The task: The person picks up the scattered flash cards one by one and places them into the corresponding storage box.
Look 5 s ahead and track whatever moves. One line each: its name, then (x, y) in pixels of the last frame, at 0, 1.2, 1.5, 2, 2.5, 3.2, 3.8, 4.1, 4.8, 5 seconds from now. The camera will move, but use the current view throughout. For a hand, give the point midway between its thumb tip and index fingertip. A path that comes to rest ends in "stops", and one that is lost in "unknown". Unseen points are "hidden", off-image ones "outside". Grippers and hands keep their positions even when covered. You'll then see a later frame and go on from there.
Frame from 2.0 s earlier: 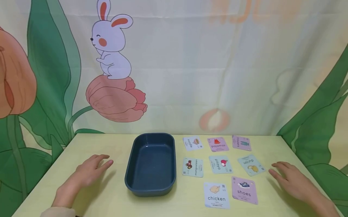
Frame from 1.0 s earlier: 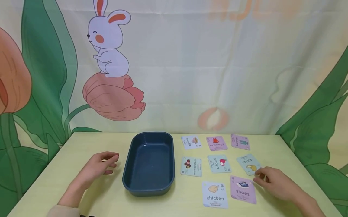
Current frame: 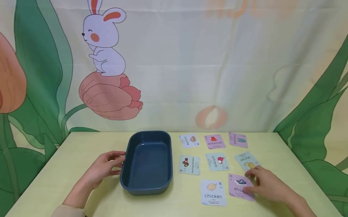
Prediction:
pink shoes flash card: (241, 187) (242, 187) (241, 186) (240, 186) (236, 179) (213, 165) (193, 164) (181, 164) (159, 170) (157, 175)
right hand: (231, 175) (235, 174) (236, 170) (235, 169) (232, 163) (213, 150) (196, 149) (185, 150) (166, 155) (164, 159)

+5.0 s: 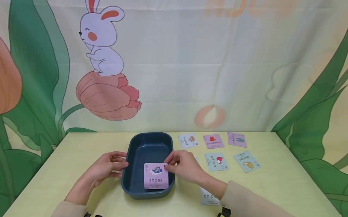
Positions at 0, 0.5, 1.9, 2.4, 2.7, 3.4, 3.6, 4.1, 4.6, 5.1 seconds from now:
pale blue chicken flash card: (210, 195) (210, 195) (210, 195) (210, 195) (210, 195) (213, 190) (213, 187) (214, 186) (214, 186) (213, 182)
right hand: (163, 159) (161, 163) (175, 159) (192, 166) (202, 169) (208, 175) (208, 173) (208, 175) (209, 175) (209, 169)

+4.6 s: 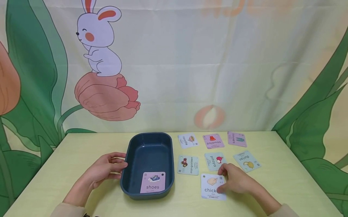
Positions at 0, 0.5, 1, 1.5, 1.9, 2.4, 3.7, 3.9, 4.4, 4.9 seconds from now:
pale blue chicken flash card: (213, 187) (212, 183) (212, 180) (212, 182) (211, 176) (206, 167) (179, 161) (173, 163) (162, 161) (154, 163)
right hand: (209, 175) (208, 169) (208, 163) (207, 162) (207, 158) (204, 151) (182, 148) (177, 147) (167, 147) (160, 149)

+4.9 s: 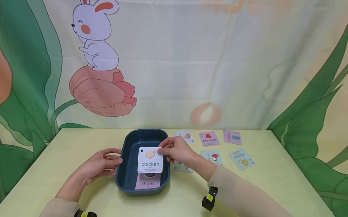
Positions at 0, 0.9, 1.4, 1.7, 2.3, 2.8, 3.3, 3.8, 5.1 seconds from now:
pale blue chicken flash card: (150, 160) (147, 169) (146, 175) stops
right hand: (157, 146) (153, 154) (153, 154) (153, 154) (164, 154) (180, 152) (198, 149) (214, 147) (231, 146)

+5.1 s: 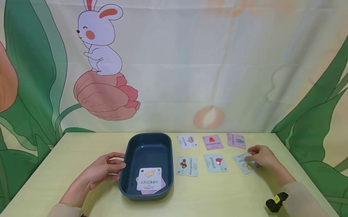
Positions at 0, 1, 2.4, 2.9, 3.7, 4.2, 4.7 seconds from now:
pale green durian flash card: (246, 163) (246, 164) (243, 161) (241, 160) (226, 155) (210, 156) (194, 160)
right hand: (235, 149) (235, 150) (238, 151) (237, 149) (224, 146) (210, 145) (196, 147)

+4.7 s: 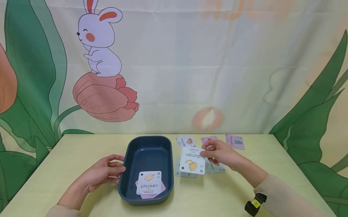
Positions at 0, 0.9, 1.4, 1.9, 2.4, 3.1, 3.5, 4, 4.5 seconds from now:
pale green durian flash card: (192, 160) (168, 160) (158, 162) (154, 161) (153, 165) (151, 172) stops
right hand: (195, 148) (173, 147) (163, 148) (158, 148) (157, 151) (157, 152) (159, 153) (165, 148) (178, 149)

